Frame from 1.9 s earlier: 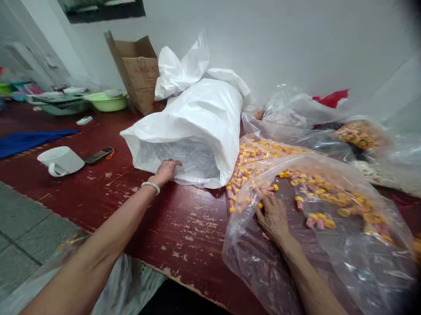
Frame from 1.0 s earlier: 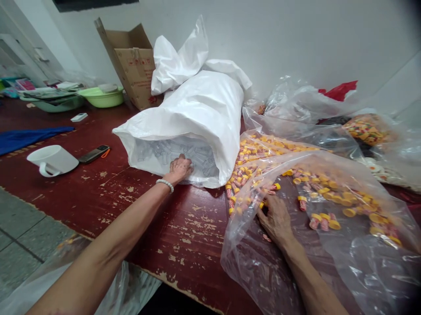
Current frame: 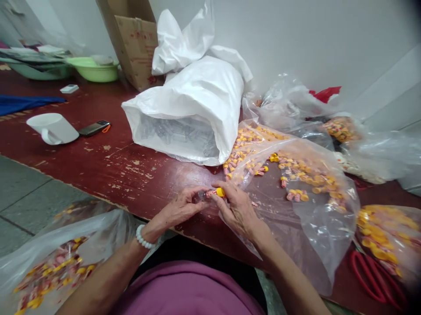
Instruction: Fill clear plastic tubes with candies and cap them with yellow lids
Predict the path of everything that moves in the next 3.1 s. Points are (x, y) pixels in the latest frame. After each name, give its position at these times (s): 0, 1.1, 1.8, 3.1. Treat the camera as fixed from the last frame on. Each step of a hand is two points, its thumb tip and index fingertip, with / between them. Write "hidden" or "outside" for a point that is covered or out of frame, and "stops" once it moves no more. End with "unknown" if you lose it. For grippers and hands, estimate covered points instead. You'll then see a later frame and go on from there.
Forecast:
yellow-capped candy stick: (216, 192) (195, 188) (197, 212) (207, 223)
yellow-capped candy stick: hidden (212, 215) (227, 203) (219, 227)
clear plastic tube: (203, 195) (200, 199) (195, 223) (204, 229)
left hand: (211, 204)/(215, 194) (204, 193)/(206, 187) (206, 225)/(212, 218) (225, 239)/(215, 236)
right hand: (214, 196)/(210, 186) (196, 214)/(198, 212) (214, 213)/(219, 190) (227, 186)/(214, 182)

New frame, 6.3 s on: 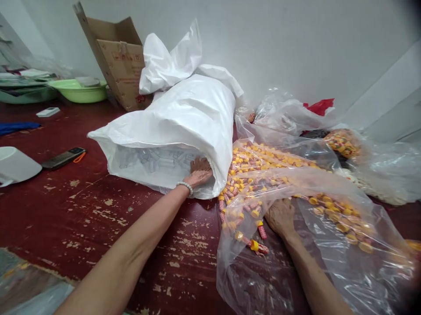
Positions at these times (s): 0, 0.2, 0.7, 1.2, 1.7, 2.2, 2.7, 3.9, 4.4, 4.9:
yellow-capped candy stick: hidden hidden hidden hidden hidden hidden hidden (283, 236) (227, 302) (218, 276)
clear plastic tube: hidden hidden hidden (169, 209) (146, 218) (117, 224) hidden (196, 281) (217, 310) (211, 287)
left hand: (211, 169)/(213, 167) (212, 172)/(211, 170) (188, 188)/(188, 189) (172, 214)/(173, 191) (146, 214)/(142, 207) (118, 230)/(123, 215) (177, 199)/(165, 201) (216, 299)/(214, 272) outside/(233, 308) (229, 300)/(224, 271)
right hand: (265, 200)/(271, 197) (265, 200)/(272, 197) (265, 200)/(267, 201) (264, 203)/(265, 205) (265, 206)/(263, 202) (267, 203)/(267, 205) (267, 204)/(265, 203) (277, 238)/(276, 222) outside/(228, 289) (306, 257)/(292, 235)

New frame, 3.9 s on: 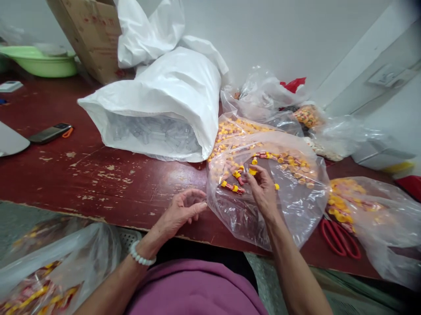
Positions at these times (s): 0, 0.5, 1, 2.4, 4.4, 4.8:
yellow-capped candy stick: (251, 172) (213, 202) (207, 196) hidden hidden hidden
clear plastic tube: (192, 200) (207, 208) (202, 202) hidden hidden hidden
left hand: (206, 204)/(205, 197) (219, 212)/(217, 209) (215, 203)/(212, 196) (221, 221)/(222, 219) (68, 260)/(54, 257) (175, 150)/(175, 142)
right hand: (247, 173)/(248, 165) (218, 208)/(214, 195) (266, 186)/(259, 175) (198, 183)/(197, 169) unknown

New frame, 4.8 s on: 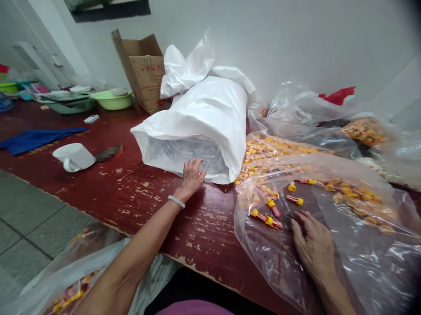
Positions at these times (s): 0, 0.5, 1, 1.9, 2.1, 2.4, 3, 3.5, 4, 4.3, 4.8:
clear plastic tube: hidden hidden (193, 206) (181, 208) (180, 211) (191, 228) (189, 236) (191, 233) (194, 229) (211, 239) (221, 246)
clear plastic tube: hidden hidden (211, 210) (216, 217) (218, 219) (206, 225) hidden hidden hidden hidden hidden
clear plastic tube: hidden hidden (200, 200) (197, 202) (197, 202) (197, 202) (201, 202) (192, 211) hidden hidden hidden
left hand: (203, 171)/(203, 163) (208, 178)/(204, 174) (203, 212)/(200, 188) (181, 213)/(186, 206) (184, 218)/(184, 207) (188, 234)/(185, 224) (198, 250)/(203, 228) (187, 222)/(189, 211) (202, 236)/(208, 222) (225, 250)/(224, 235) (239, 263)/(235, 243)
right hand: (292, 221)/(292, 215) (292, 220)/(291, 215) (288, 228)/(286, 214) (220, 225)/(221, 215) (214, 228)/(218, 216) (201, 237)/(205, 222) (200, 220)/(199, 212) (202, 214)/(195, 204) (272, 225)/(264, 215) (277, 221)/(272, 208) (277, 221)/(276, 216)

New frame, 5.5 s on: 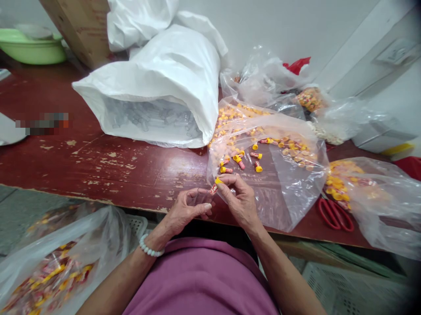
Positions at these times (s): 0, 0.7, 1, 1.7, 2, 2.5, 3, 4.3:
yellow-capped candy stick: (215, 186) (211, 186) (206, 186) (205, 190) (202, 192) (197, 186) hidden (188, 192)
yellow-capped candy stick: (258, 167) (258, 167) (259, 169) (213, 191) (210, 189) (205, 185) hidden (197, 190)
yellow-capped candy stick: (226, 170) (226, 170) (226, 170) (226, 170) (226, 170) (226, 167) (207, 180) (204, 191)
clear plastic tube: (201, 198) (207, 193) (203, 193) (200, 196) (198, 195) (194, 192) hidden (188, 198)
left hand: (213, 206)/(213, 197) (214, 195)/(212, 189) (211, 194)/(207, 187) (216, 200)/(214, 195) (215, 199)/(213, 197) (209, 193)/(206, 192) (212, 196)/(210, 195) (209, 200)/(209, 195)
right hand: (219, 185)/(217, 185) (213, 196)/(214, 180) (257, 166)/(256, 163) (214, 197)/(212, 180) (203, 210)/(204, 190) (227, 169)/(223, 164) (212, 181)/(211, 176) (195, 213)/(199, 183)

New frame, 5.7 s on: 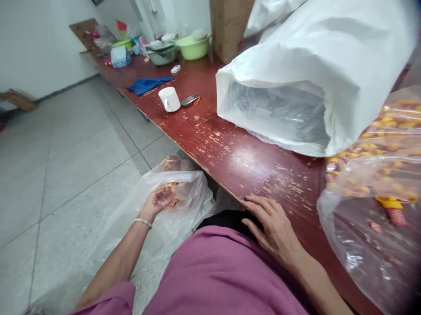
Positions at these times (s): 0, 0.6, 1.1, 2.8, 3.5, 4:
white woven sack: (309, 79) (309, 79) (309, 79) hidden (307, 59) (325, 54)
clear plastic tube: hidden hidden hidden (298, 151) (286, 151) (277, 151)
left hand: (167, 192)/(166, 188) (227, 173)/(223, 164) (328, 131)/(332, 127) unknown
right hand: (246, 218)/(242, 203) (298, 217)/(293, 204) outside outside (324, 149)/(314, 147) (319, 147)/(316, 139)

